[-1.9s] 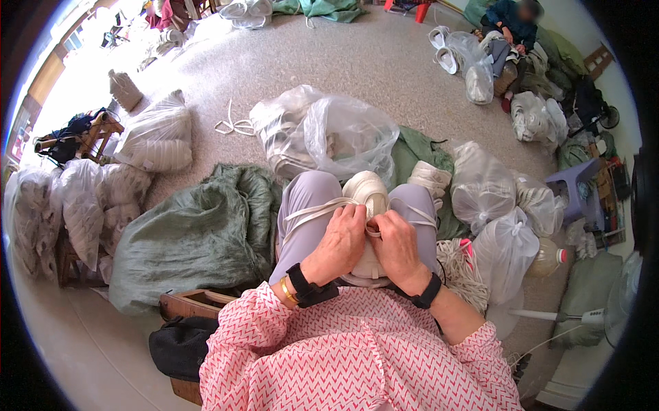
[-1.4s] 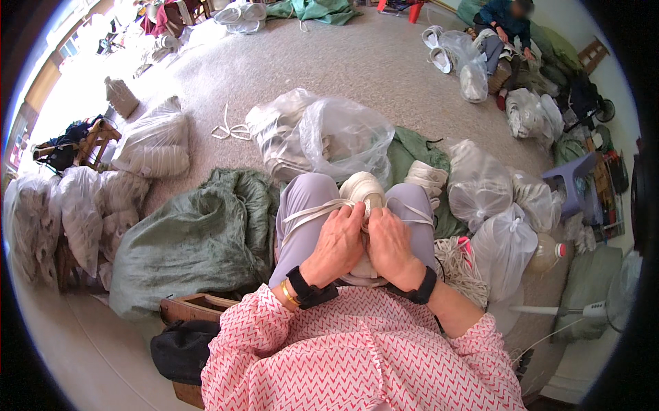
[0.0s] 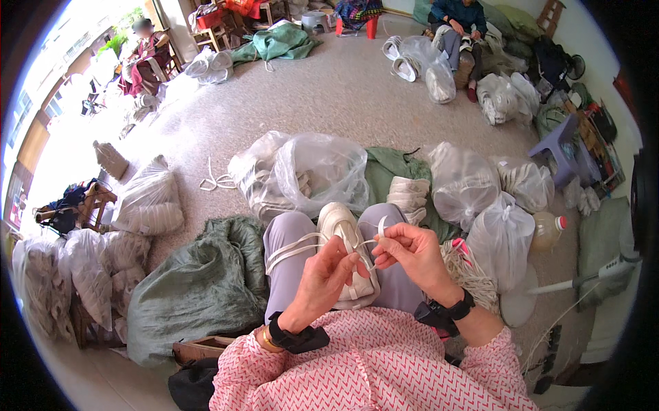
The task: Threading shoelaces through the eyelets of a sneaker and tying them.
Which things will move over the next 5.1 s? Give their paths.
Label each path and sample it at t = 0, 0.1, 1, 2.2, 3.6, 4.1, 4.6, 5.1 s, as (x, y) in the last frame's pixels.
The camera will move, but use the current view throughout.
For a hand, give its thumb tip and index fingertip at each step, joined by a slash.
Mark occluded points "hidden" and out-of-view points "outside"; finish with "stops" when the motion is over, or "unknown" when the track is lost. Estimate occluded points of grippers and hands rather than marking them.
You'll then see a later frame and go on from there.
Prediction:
white shoelace: (359, 245) (359, 243) (352, 244) (352, 254) (354, 235) (354, 246) (358, 256) (344, 251)
left hand: (356, 257)/(348, 263) (354, 254)/(354, 258) (349, 256)/(350, 257) (357, 267)/(348, 235) (339, 250)/(336, 234) (352, 247)/(349, 239) (329, 266)/(321, 265) (289, 320)/(282, 311)
right hand: (381, 239)/(376, 239) (378, 242)/(372, 240) (363, 261)/(357, 248) (373, 239)/(375, 241) unknown

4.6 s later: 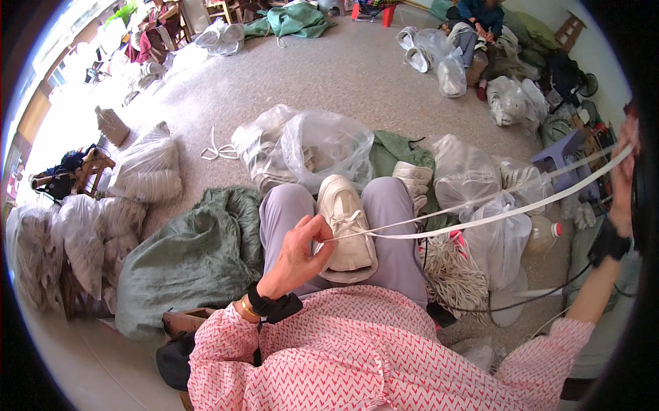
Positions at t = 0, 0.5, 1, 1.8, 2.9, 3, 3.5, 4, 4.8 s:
white shoelace: (364, 232) (349, 226) (346, 226) (348, 224) (347, 225) (348, 225) (348, 225) (348, 225) (356, 227)
left hand: (334, 240)/(326, 238) (289, 292)/(282, 282) (205, 267)/(199, 270) (335, 221)/(333, 216) (333, 219)/(332, 213) (332, 219)/(332, 212) (335, 229)/(332, 223) (335, 219)/(331, 214) (346, 225)/(341, 221)

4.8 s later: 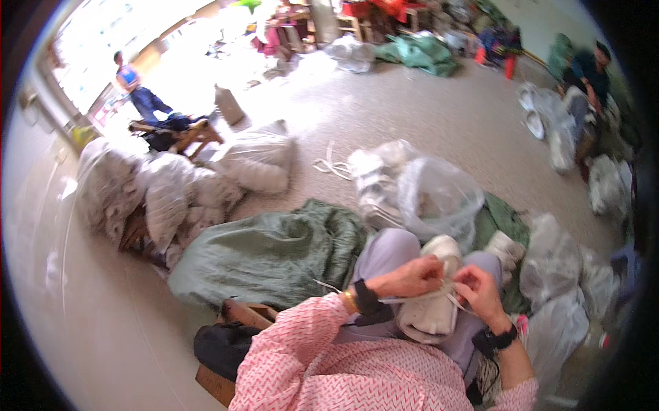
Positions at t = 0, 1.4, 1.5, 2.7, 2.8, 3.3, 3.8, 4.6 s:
left hand: (437, 285)/(434, 279) (434, 277)/(427, 280) (434, 277)/(427, 280) (430, 273)/(428, 270) (430, 273)/(428, 271) (434, 291)/(431, 285) (429, 298)/(422, 292) (418, 307)/(408, 303)
right hand: (455, 285)/(456, 280) (453, 282)/(453, 280) (453, 282)/(453, 280) (458, 308)/(463, 308) (459, 312)/(463, 312) (469, 339)/(473, 340) (459, 288)/(462, 285) (444, 308)/(452, 303)

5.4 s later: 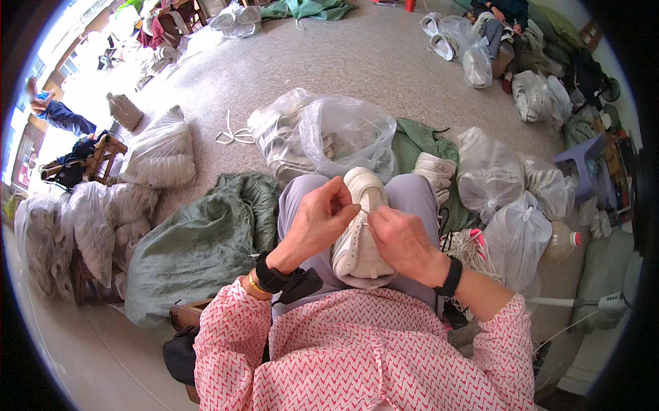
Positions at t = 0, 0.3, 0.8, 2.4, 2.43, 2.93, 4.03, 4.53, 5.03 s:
left hand: (356, 207)/(344, 208) (345, 226)/(332, 222) (330, 247)/(324, 244) (110, 235)/(108, 238) (110, 235)/(108, 239) (107, 240)/(106, 241) (239, 253)/(237, 254) (330, 253)/(321, 252) (339, 223)/(329, 223)
right hand: (377, 228)/(376, 222) (390, 235)/(392, 233) (429, 242)/(429, 239) (556, 234)/(555, 230) (557, 233)/(555, 229) (558, 240)/(558, 236) (471, 241)/(465, 239) (410, 238)/(401, 233) (405, 218)/(399, 215)

